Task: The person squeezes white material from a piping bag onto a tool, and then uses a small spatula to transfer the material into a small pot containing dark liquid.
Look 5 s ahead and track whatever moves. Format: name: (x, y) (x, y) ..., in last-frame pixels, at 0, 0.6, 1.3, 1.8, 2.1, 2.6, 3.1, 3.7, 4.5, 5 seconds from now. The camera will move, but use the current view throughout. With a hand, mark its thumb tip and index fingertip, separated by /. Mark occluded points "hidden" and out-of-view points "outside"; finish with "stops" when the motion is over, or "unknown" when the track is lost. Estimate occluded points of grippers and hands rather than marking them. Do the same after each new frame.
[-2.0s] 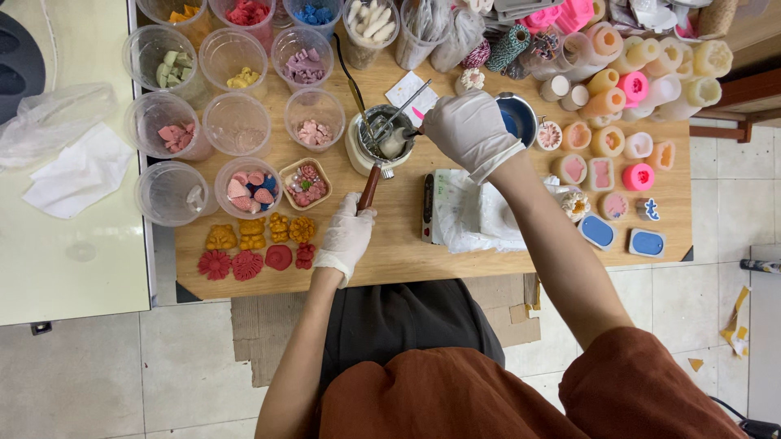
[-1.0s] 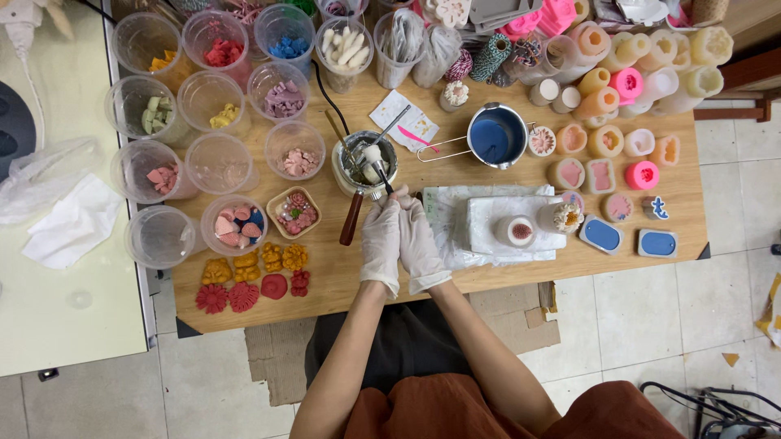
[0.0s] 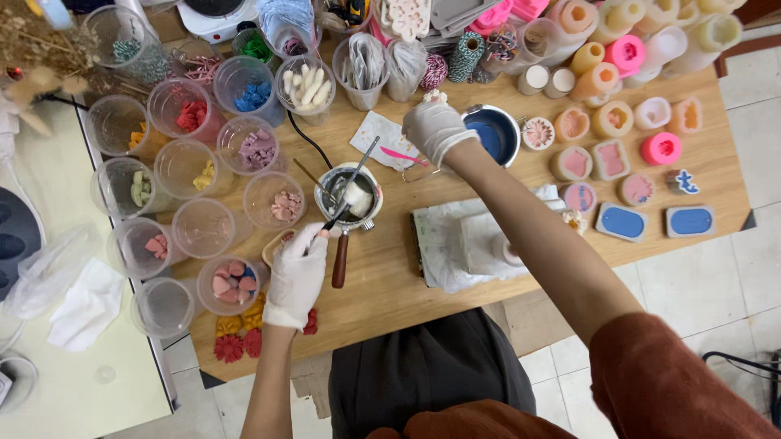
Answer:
black-handled fork: (339, 213) (314, 233) (317, 232) (310, 227) (306, 226) (309, 227) (309, 229) (311, 227) (317, 224) (306, 215)
small gold spatula spoon: (312, 178) (312, 178) (356, 160) (388, 191) (367, 198) (364, 198) (364, 203) (365, 203) (365, 206) (379, 194)
left hand: (323, 237)/(329, 231) (300, 256)/(308, 250) (298, 256)/(312, 256) (293, 243)/(304, 244) (285, 242)/(297, 245) (289, 240)/(299, 243) (291, 239)/(299, 248) (289, 242)/(300, 244) (291, 232)/(296, 236) (281, 224)/(286, 228)
right hand: (409, 129)/(413, 131) (328, 122)/(330, 110) (373, 156)/(374, 156) (424, 187)/(409, 191) (419, 191)/(397, 193) (418, 188)/(395, 191) (416, 190)/(395, 193) (407, 190)/(386, 197) (396, 183)/(377, 199) (412, 179)/(398, 192)

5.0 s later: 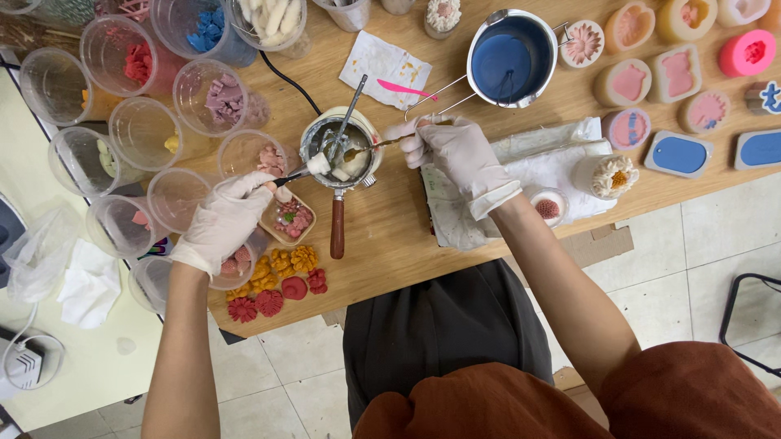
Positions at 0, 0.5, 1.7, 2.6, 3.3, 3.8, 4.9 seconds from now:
black-handled fork: (297, 176) (295, 186) (308, 186) (304, 174) (310, 170) (296, 175) (325, 156)
small gold spatula spoon: (379, 144) (360, 145) (359, 171) (376, 145) (352, 134) (369, 162) (365, 179)
left hand: (267, 192)/(276, 192) (270, 201)/(283, 200) (283, 200)/(290, 217) (280, 192)/(284, 201) (289, 191)/(302, 208) (278, 197)/(296, 212) (311, 177)/(322, 186)
right hand: (420, 122)/(403, 140) (435, 136)/(412, 145) (399, 161)/(388, 168) (406, 138)/(397, 142) (377, 152)/(361, 141) (428, 187)/(376, 171) (380, 182)/(380, 182)

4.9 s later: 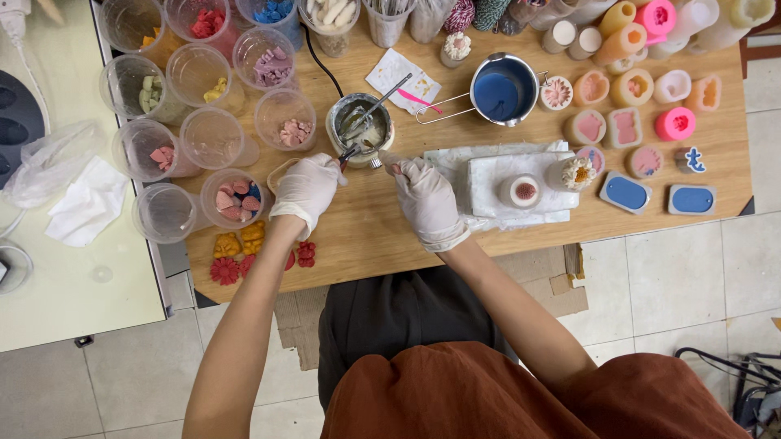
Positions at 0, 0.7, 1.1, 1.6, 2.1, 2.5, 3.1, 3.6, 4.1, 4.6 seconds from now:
small gold spatula spoon: (386, 165) (377, 150) (374, 149) (376, 142) stops
left hand: (335, 165)/(341, 177) (340, 157)/(333, 166) stops
right hand: (397, 170)/(398, 168) (389, 166)/(383, 153) (389, 157)/(383, 144) (389, 152)/(388, 145) (390, 151)/(391, 145) (388, 153)/(392, 148) (391, 142)/(391, 141) (389, 148)/(389, 141) (385, 143)/(393, 141) (393, 146)/(391, 140)

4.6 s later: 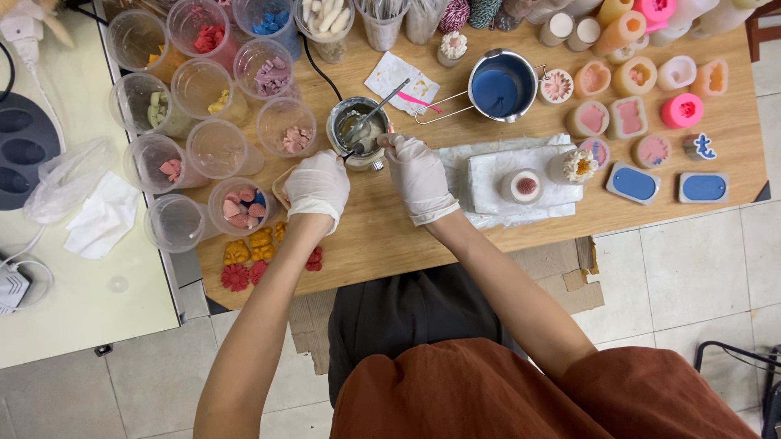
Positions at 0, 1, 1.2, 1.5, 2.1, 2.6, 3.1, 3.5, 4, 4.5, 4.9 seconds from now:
small steel pot with wooden handle: (361, 130) (361, 130) (361, 130) (361, 130) (361, 130) (360, 127) (360, 132) (360, 132) (360, 132) (361, 136) (345, 135)
black-handled fork: (351, 152) (341, 139) (336, 136) (334, 133) (339, 133) (340, 136) (345, 133) (328, 129) (334, 135) (327, 130) (291, 122)
small gold spatula spoon: (373, 141) (394, 127) (394, 127) (394, 127) (394, 127) (394, 127) (394, 127) (396, 123) (363, 164) (361, 167) hidden
long silver spoon: (386, 101) (386, 101) (386, 101) (386, 101) (386, 101) (386, 101) (386, 101) (386, 101) (386, 101) (386, 101) (339, 96)
left hand: (339, 160)/(333, 167) (324, 166)/(324, 168) (322, 162)/(326, 168) (324, 160)/(321, 168) (322, 159)/(330, 166) (323, 154)/(333, 166) (325, 149)/(339, 163) (308, 153)/(321, 166) (310, 152)/(318, 161) (306, 153)/(318, 162) (265, 151)/(284, 165)
right hand: (387, 147)/(384, 141) (414, 165)/(416, 140) (410, 174)/(407, 158) (408, 177)/(405, 166) (351, 160)/(344, 156) (362, 164)/(351, 155) (390, 156)/(379, 142) (400, 137)/(416, 108) (345, 181)/(347, 186) (332, 180)/(326, 180) (360, 189)/(356, 197)

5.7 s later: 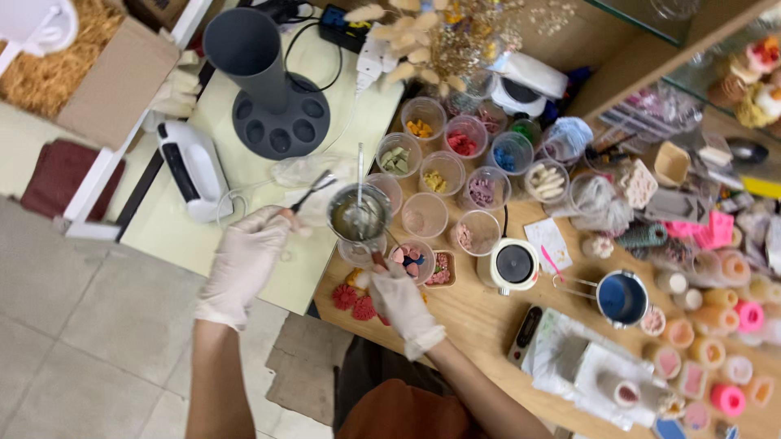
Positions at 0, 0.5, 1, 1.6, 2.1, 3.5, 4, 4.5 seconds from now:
small steel pot with wooden handle: (359, 215) (345, 222) (335, 206) (311, 188) stops
black-handled fork: (312, 190) (291, 227) (296, 197) (302, 198) (298, 196) (318, 187) hidden hidden
small gold spatula spoon: hidden hidden (360, 238) (338, 232) (340, 207) (322, 182) (322, 181) (324, 188)
long silver spoon: (360, 178) (340, 195) (312, 155) (269, 110) stops
left hand: (289, 220)/(303, 222) (274, 261)/(288, 261) (266, 213)/(271, 224) (272, 209)/(277, 216) (280, 202)/(270, 207) (296, 188)/(298, 193) stops
right hand: (373, 276)/(367, 276) (353, 267)/(352, 281) (337, 257)/(337, 260) (330, 264)/(359, 231) (342, 219)/(341, 200) (341, 185)/(336, 179) (333, 179)/(333, 183) (334, 182)/(340, 197)

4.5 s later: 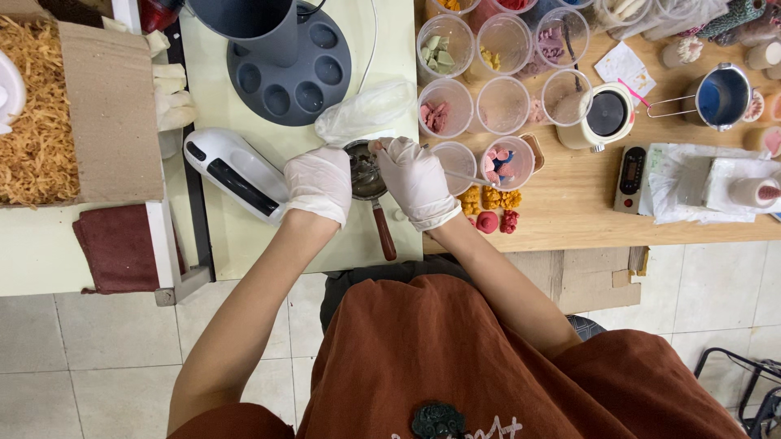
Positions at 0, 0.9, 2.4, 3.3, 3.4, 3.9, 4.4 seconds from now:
small gold spatula spoon: (370, 157) (365, 155) (375, 180) (384, 189) (388, 187) (395, 185) (398, 172)
left hand: (332, 168)/(334, 171) (324, 174)/(325, 175) (318, 191)/(318, 181) (332, 190)/(329, 191) (332, 190)/(329, 190) (332, 190)/(328, 197) (329, 181)/(324, 173)
right hand: (377, 145)/(391, 160) (377, 154)/(376, 145) (416, 214)/(387, 189) (407, 213)/(401, 195) (414, 210)/(406, 187) (427, 208)/(418, 182) (421, 185)/(415, 165)

